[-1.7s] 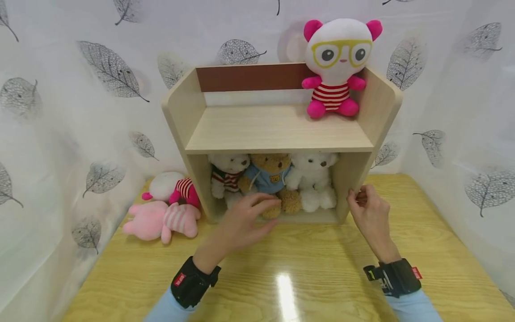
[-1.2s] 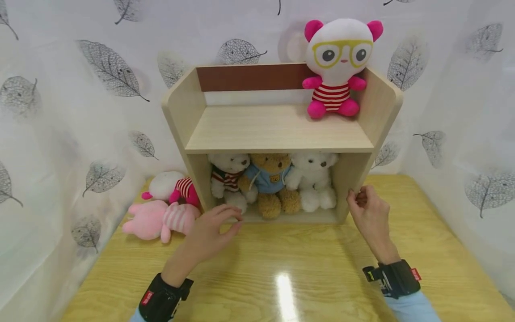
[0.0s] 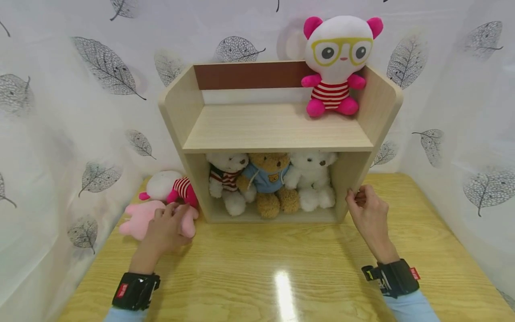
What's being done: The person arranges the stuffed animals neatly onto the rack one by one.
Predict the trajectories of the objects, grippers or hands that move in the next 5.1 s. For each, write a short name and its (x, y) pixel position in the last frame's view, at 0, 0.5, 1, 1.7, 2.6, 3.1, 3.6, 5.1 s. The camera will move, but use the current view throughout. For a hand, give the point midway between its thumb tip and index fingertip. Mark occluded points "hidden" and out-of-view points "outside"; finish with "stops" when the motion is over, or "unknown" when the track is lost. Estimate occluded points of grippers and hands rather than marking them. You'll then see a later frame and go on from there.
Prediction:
pink hippo plush: (153, 216) (156, 226) (195, 234) (196, 239) (191, 247) (194, 245) (191, 247) (234, 233)
left hand: (188, 222) (188, 229) (203, 225) (177, 228) (179, 247) (180, 247) (180, 245) (223, 238)
right hand: (353, 193) (354, 193) (354, 193) (353, 193) (353, 194) (354, 190) (357, 182) (357, 184)

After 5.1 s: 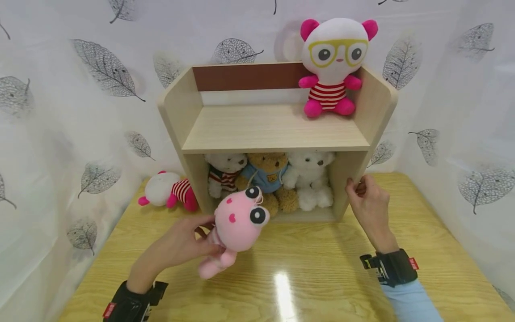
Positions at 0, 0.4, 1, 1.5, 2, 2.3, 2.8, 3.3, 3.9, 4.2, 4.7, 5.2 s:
pink hippo plush: (233, 231) (253, 184) (252, 158) (252, 117) (256, 71) (258, 59) (252, 57) (256, 69) (269, 68) (273, 68) stops
left hand: (223, 238) (242, 199) (243, 174) (245, 138) (251, 99) (254, 81) (248, 81) (247, 86) (259, 84) stops

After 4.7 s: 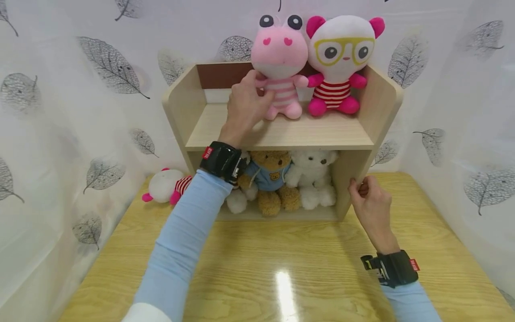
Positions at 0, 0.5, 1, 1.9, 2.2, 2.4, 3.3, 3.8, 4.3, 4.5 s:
left hand: (267, 83) (263, 83) (274, 98) (289, 143) (295, 161) (299, 187) (279, 226) (252, 226) (224, 230) (208, 227)

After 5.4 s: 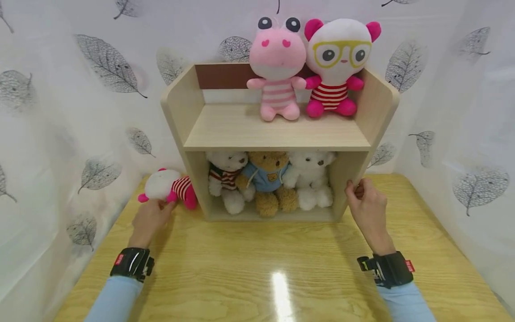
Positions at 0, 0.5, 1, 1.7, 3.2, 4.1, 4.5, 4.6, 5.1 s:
small white and pink panda plush with yellow glasses: (169, 187) (169, 186) (154, 202) (149, 199) (160, 210) (156, 209) (147, 197) (146, 193) (163, 203)
left hand: (170, 208) (172, 206) (132, 212) (128, 204) (150, 222) (141, 220) (135, 211) (135, 208) (153, 217)

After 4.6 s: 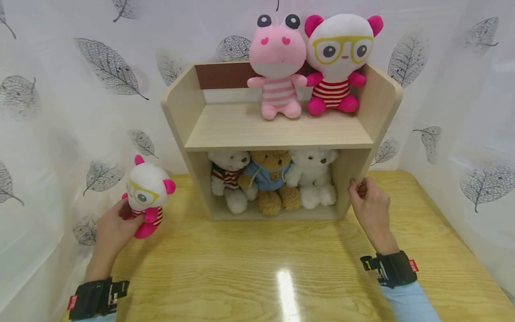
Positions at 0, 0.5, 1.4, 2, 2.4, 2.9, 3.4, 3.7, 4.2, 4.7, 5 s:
small white and pink panda plush with yellow glasses: (148, 195) (164, 205) (214, 195) (234, 165) (223, 138) (215, 107) (220, 97) (217, 86) (218, 73) (223, 68) (222, 68)
left hand: (139, 209) (157, 218) (208, 211) (228, 185) (224, 162) (223, 131) (224, 116) (223, 106) (226, 98) (222, 89) (237, 94)

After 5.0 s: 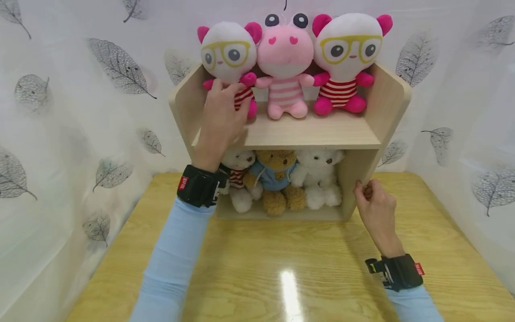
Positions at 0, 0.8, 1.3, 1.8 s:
left hand: (244, 93) (250, 103) (246, 128) unknown

